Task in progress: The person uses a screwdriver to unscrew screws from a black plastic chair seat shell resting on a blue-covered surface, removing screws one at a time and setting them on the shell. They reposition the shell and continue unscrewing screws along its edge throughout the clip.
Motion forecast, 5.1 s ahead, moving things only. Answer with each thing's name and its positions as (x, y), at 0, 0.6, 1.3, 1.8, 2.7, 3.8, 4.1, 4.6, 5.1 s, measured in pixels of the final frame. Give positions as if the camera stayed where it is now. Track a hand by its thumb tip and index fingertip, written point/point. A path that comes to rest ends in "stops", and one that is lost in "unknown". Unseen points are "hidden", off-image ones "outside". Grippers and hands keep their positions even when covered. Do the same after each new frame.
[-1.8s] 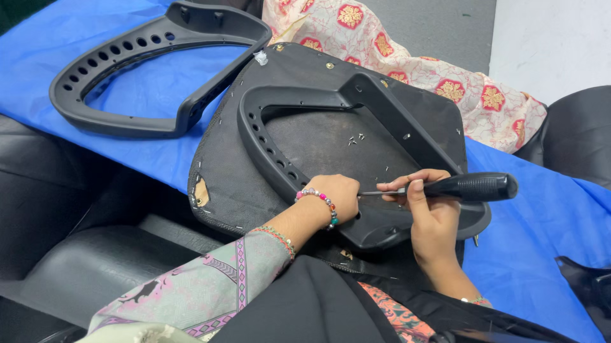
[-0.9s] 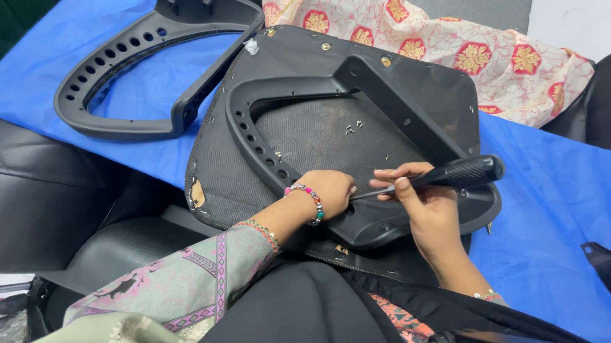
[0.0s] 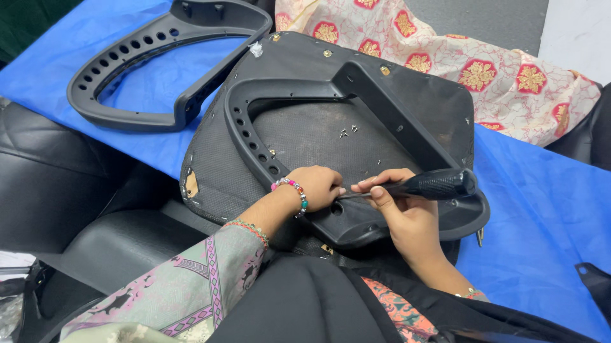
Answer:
black-handled screwdriver: (411, 188) (411, 184) (389, 172) (387, 165) (381, 159) (413, 152) (396, 162) stops
left hand: (343, 193)/(336, 190) (337, 199)/(338, 193) (341, 200)/(336, 191) (342, 202)/(335, 193) (345, 202)/(335, 190) (345, 197)/(337, 192) (341, 198)/(333, 192) (340, 202)/(331, 193) (356, 211)/(341, 194)
right hand: (374, 187)/(375, 182) (376, 183)/(377, 179) (368, 182)/(362, 169) (359, 180)/(360, 171) (351, 172)/(354, 166) (387, 162)/(389, 151) (368, 175)/(371, 163) (363, 176)/(365, 167) (364, 171)/(370, 160)

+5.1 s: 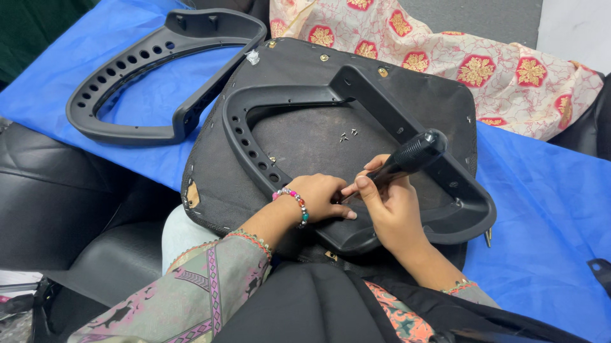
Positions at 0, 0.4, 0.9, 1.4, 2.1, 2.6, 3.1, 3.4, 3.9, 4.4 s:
black-handled screwdriver: (393, 169) (391, 166) (392, 182) (394, 168) (399, 181) (418, 176) (404, 173) (405, 173) (405, 174) (387, 181)
left hand: (356, 219)/(341, 201) (368, 223)/(356, 173) (365, 217)/(340, 206) (367, 215)/(351, 199) (364, 210)/(352, 196) (347, 196)/(348, 194) (346, 195)/(348, 194) (353, 208)/(343, 199) (374, 219)/(343, 204) (362, 215)/(350, 201)
right hand: (362, 179)/(367, 167) (370, 180)/(363, 169) (354, 186)/(366, 192) (382, 178)/(371, 158) (367, 189)/(375, 179) (390, 178)/(397, 169) (373, 179)/(388, 169) (375, 179)/(388, 170) (373, 183)/(380, 173) (353, 178)/(369, 192)

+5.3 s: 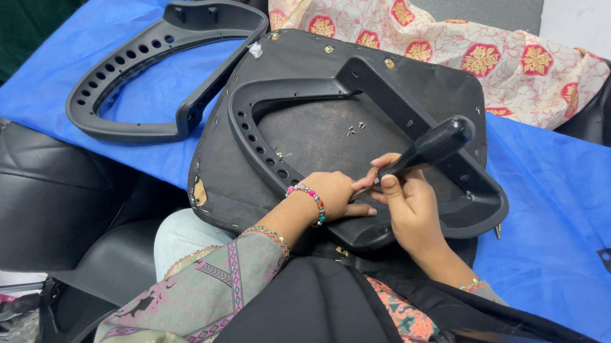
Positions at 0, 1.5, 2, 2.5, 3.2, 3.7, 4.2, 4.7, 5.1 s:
black-handled screwdriver: (409, 160) (415, 172) (414, 175) (378, 166) (379, 167) (380, 159) (375, 165) (393, 165) (437, 162)
left hand: (375, 214)/(366, 189) (352, 187)/(351, 176) (352, 189)/(350, 178) (346, 192)/(345, 192) (344, 193)/(342, 189) (342, 193)/(347, 197) (341, 193)/(346, 195) (348, 192)/(348, 193) (351, 196)/(346, 194)
right hand: (386, 173)/(377, 163) (387, 179)/(399, 166) (380, 183)/(394, 171) (360, 187)/(355, 172) (347, 177)/(360, 176) (367, 173)/(356, 168) (351, 182)/(362, 169) (359, 171)/(366, 181) (412, 155)/(409, 158)

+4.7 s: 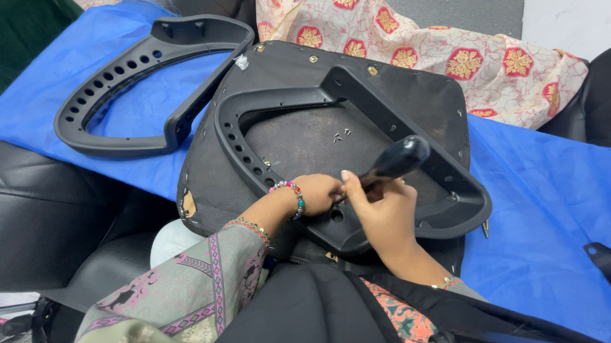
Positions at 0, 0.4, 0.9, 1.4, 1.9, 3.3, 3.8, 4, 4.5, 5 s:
black-handled screwdriver: (380, 171) (423, 168) (423, 165) (415, 164) (404, 159) (353, 183) (341, 182) (354, 192) stops
left hand: (339, 198)/(340, 199) (342, 202)/(338, 200) (346, 194)/(344, 187) (334, 197)/(316, 190) (323, 188)/(303, 188) (305, 187)/(285, 183) (309, 179)/(286, 175) (308, 177)/(289, 178) (305, 175)/(285, 181) (296, 190)/(290, 185)
right hand: (346, 178)/(354, 187) (396, 161)/(394, 164) (395, 158)/(393, 153) (389, 159)/(387, 153) (385, 155)/(382, 150) (357, 194)/(361, 179) (345, 174)/(354, 162) (345, 145)/(347, 133) (339, 138)/(344, 134) (355, 132)/(355, 128)

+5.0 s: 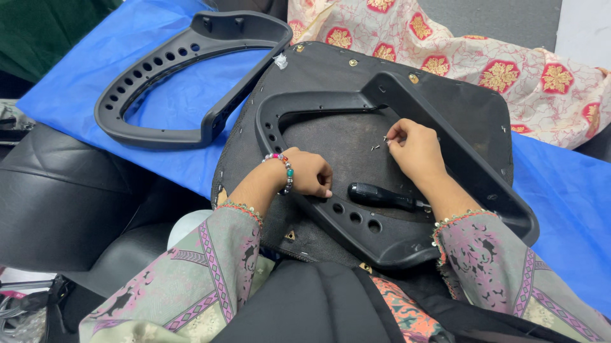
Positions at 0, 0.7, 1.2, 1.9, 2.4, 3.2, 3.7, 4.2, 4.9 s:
black plastic armrest frame with holes: (439, 135) (432, 137) (434, 141) (435, 143) (435, 144) stops
small silver screw: (386, 139) (348, 177) (338, 181) (339, 184) (305, 176) (299, 176) (295, 177) (293, 181) (298, 189)
left hand: (327, 197)/(321, 192) (325, 182)/(322, 181) (314, 179)/(327, 163) (280, 136)/(278, 123) (283, 149)/(262, 158) (282, 150)/(281, 157) (283, 158)/(280, 158) stops
right hand: (390, 142)/(391, 138) (351, 173)/(349, 167) (340, 182)/(339, 178) (341, 178)/(341, 175) (306, 175)/(309, 175) (303, 176)/(306, 176) (300, 178)/(303, 176) (300, 182)/(301, 176) (306, 193)/(305, 184)

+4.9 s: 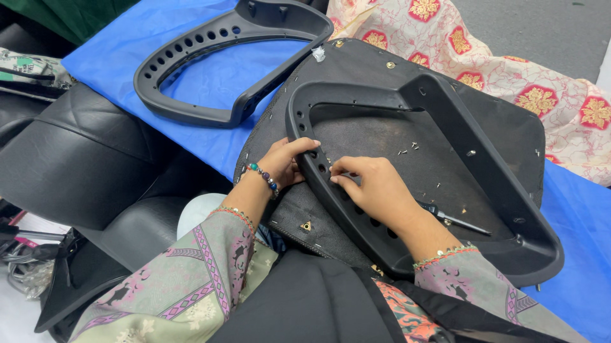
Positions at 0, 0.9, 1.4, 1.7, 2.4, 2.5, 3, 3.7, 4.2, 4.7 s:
small silver screw: (331, 174) (329, 161) (330, 161) (329, 159) (330, 159) (329, 159) (333, 161) (327, 171) (327, 164) hidden
left hand: (315, 144)/(310, 145) (314, 143)/(308, 144) (314, 142)/(309, 143) (312, 135)/(311, 141) (310, 133)/(280, 130) (308, 131)/(272, 121) (331, 164)/(328, 161) (324, 173)/(313, 174) (321, 163)/(318, 167) (335, 144)/(329, 149)
right hand: (336, 181)/(336, 172) (333, 163)/(335, 166) (334, 161)/(336, 166) (333, 159)/(335, 165) (334, 161)/(334, 164) (333, 161)/(334, 163) (340, 159)/(339, 162) (330, 171)/(334, 175) stops

